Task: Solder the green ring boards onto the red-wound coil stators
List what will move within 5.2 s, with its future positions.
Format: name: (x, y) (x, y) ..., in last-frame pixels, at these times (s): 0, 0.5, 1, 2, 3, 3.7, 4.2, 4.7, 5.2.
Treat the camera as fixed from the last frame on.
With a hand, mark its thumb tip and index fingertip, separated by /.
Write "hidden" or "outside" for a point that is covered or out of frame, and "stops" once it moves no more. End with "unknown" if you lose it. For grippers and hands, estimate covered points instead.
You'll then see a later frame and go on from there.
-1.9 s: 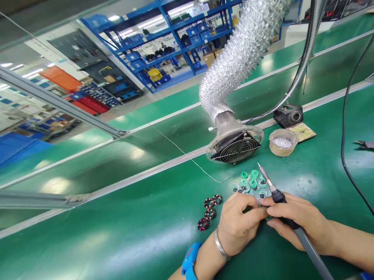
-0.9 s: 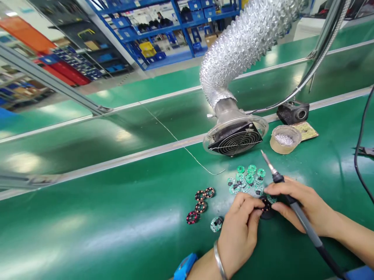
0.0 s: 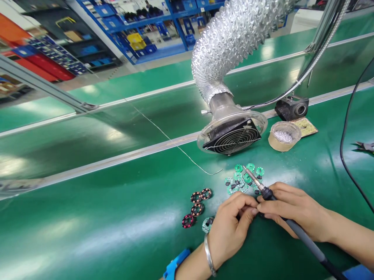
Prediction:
soldering iron: (283, 214) (287, 213) (297, 216) (317, 243) (285, 211) (283, 219) (317, 227) (315, 229) (320, 222)
left hand: (253, 208)/(258, 214) (259, 210)/(259, 214) (255, 209)/(256, 214) (255, 209)/(256, 215) (260, 211)/(262, 216) (255, 210)/(254, 214) stops
right hand: (271, 214)/(258, 210) (273, 214)/(260, 209) (287, 216)/(269, 208) (303, 235)/(288, 235) (273, 206)/(259, 201) (277, 215)/(258, 210) (305, 229)/(290, 224) (302, 224)/(290, 227) (304, 221)/(288, 211)

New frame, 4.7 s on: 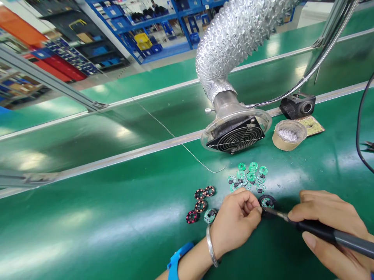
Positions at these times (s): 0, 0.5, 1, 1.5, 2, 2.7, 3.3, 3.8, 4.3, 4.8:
soldering iron: (320, 230) (325, 224) (290, 212) (289, 214) (289, 223) (322, 234) (321, 235) (299, 215) (298, 215) (292, 214)
red-wound coil stator: (267, 205) (267, 206) (265, 211) (270, 219) (271, 211) (269, 208) (267, 207) (269, 212) (274, 216) (265, 212)
green ring board: (267, 203) (267, 204) (263, 205) (266, 207) (265, 203) (268, 204) (268, 204) (268, 206) (273, 208) (267, 206)
left hand: (259, 210)/(259, 215) (258, 211)/(258, 216) (270, 213)/(270, 207) (262, 212)/(263, 218) (259, 213)/(262, 219) (256, 213)/(259, 219) (257, 214)/(260, 220) (257, 214)/(261, 219) (264, 209)/(270, 214) (256, 212)/(262, 210)
right hand: (306, 225)/(294, 228) (308, 222)/(292, 211) (275, 207)/(266, 206) (275, 208)/(263, 208) (277, 219)/(262, 216) (313, 237)/(293, 229) (308, 234)/(292, 230) (283, 212)/(270, 203) (282, 212)/(273, 208) (275, 211)/(267, 207)

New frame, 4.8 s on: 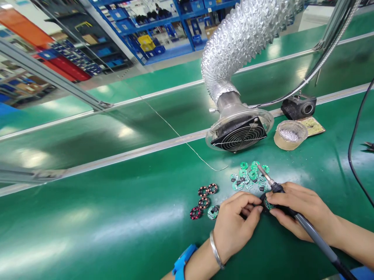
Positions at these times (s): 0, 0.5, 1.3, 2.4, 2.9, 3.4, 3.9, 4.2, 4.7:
soldering iron: (293, 210) (294, 208) (293, 211) (288, 206) (293, 207) (292, 208) (295, 205) (303, 204) (297, 218)
coil stator with green board: (213, 212) (213, 212) (209, 230) (156, 131) stops
red-wound coil stator: (268, 203) (268, 203) (208, 224) (163, 127) stops
green ring board: (269, 203) (268, 199) (218, 212) hidden hidden hidden hidden hidden hidden
red-wound coil stator: (213, 188) (213, 188) (213, 188) (213, 188) (236, 201) (248, 210) (269, 205) (272, 204) (267, 204)
left hand: (258, 209)/(263, 207) (276, 212)/(277, 211) (225, 218)/(218, 208) (213, 200)/(206, 180) (241, 209)/(239, 195) (247, 217)/(253, 201) (266, 211)/(274, 200) (268, 211)/(272, 215) (273, 212)/(271, 202)
right hand: (277, 207)/(269, 204) (286, 205)/(271, 200) (285, 207)/(269, 200) (282, 203)/(267, 197) (284, 202)/(270, 198) (285, 204)/(271, 200) (286, 201)/(270, 194) (289, 198)/(279, 197) (283, 213)/(273, 215)

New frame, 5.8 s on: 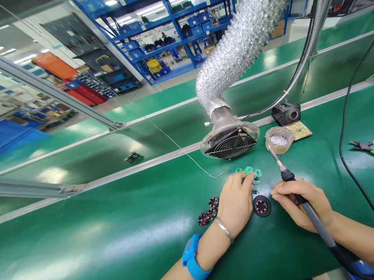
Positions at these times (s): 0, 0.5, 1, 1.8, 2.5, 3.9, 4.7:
soldering iron: (302, 199) (286, 208) (287, 202) (278, 209) (282, 221) (302, 227) (299, 227)
green ring board: hidden (258, 189) (266, 198) (260, 209) (258, 203) (260, 206) (260, 206)
left hand: (250, 185)/(255, 174) (259, 194)/(261, 185) (261, 221)/(270, 218) (254, 211)/(258, 214) (252, 214)/(256, 217) stops
right hand: (277, 196)/(277, 194) (272, 202)/(260, 200) (273, 202)/(264, 198) (266, 210)/(257, 208) (272, 214)/(259, 219) (293, 226)/(281, 224) (290, 228)/(278, 226)

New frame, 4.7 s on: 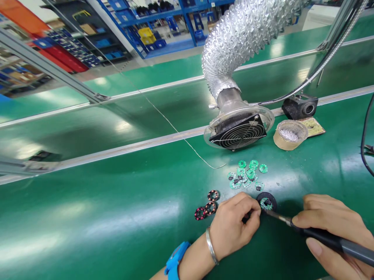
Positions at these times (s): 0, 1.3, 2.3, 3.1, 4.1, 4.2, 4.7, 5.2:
soldering iron: (325, 237) (288, 211) (317, 224) (323, 237) (297, 212) (295, 213) (290, 212) (289, 221)
left hand: (255, 211)/(260, 216) (259, 212)/(264, 218) (253, 215)/(258, 220) (256, 214)/(258, 221) (268, 216)/(269, 208) (264, 216)/(269, 199) (264, 208)/(260, 216) (258, 211)/(259, 216)
right hand: (312, 236)/(297, 233) (276, 203)/(262, 201) (304, 223)/(283, 205) (310, 232)/(298, 235) (279, 203)/(270, 199) (276, 205)/(267, 200) (276, 208)/(263, 205) (278, 215)/(262, 212)

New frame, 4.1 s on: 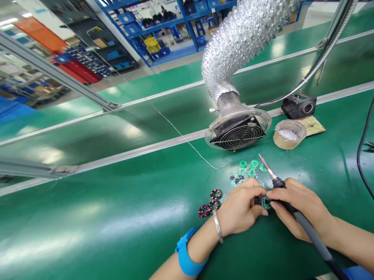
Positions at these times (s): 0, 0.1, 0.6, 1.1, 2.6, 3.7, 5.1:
soldering iron: (293, 208) (292, 210) (287, 209) (287, 218) (316, 218) (286, 205) (291, 201)
left hand: (268, 214)/(269, 206) (264, 214)/(268, 198) (264, 206)/(260, 213) (258, 209)/(259, 214) (256, 209)/(259, 215) (258, 202)/(262, 202) (267, 214)/(272, 200)
right hand: (277, 201)/(268, 197) (274, 203)/(265, 198) (275, 206)/(261, 203) (277, 213)/(261, 209) (301, 217)/(284, 205) (274, 210)/(263, 199) (275, 210)/(267, 192)

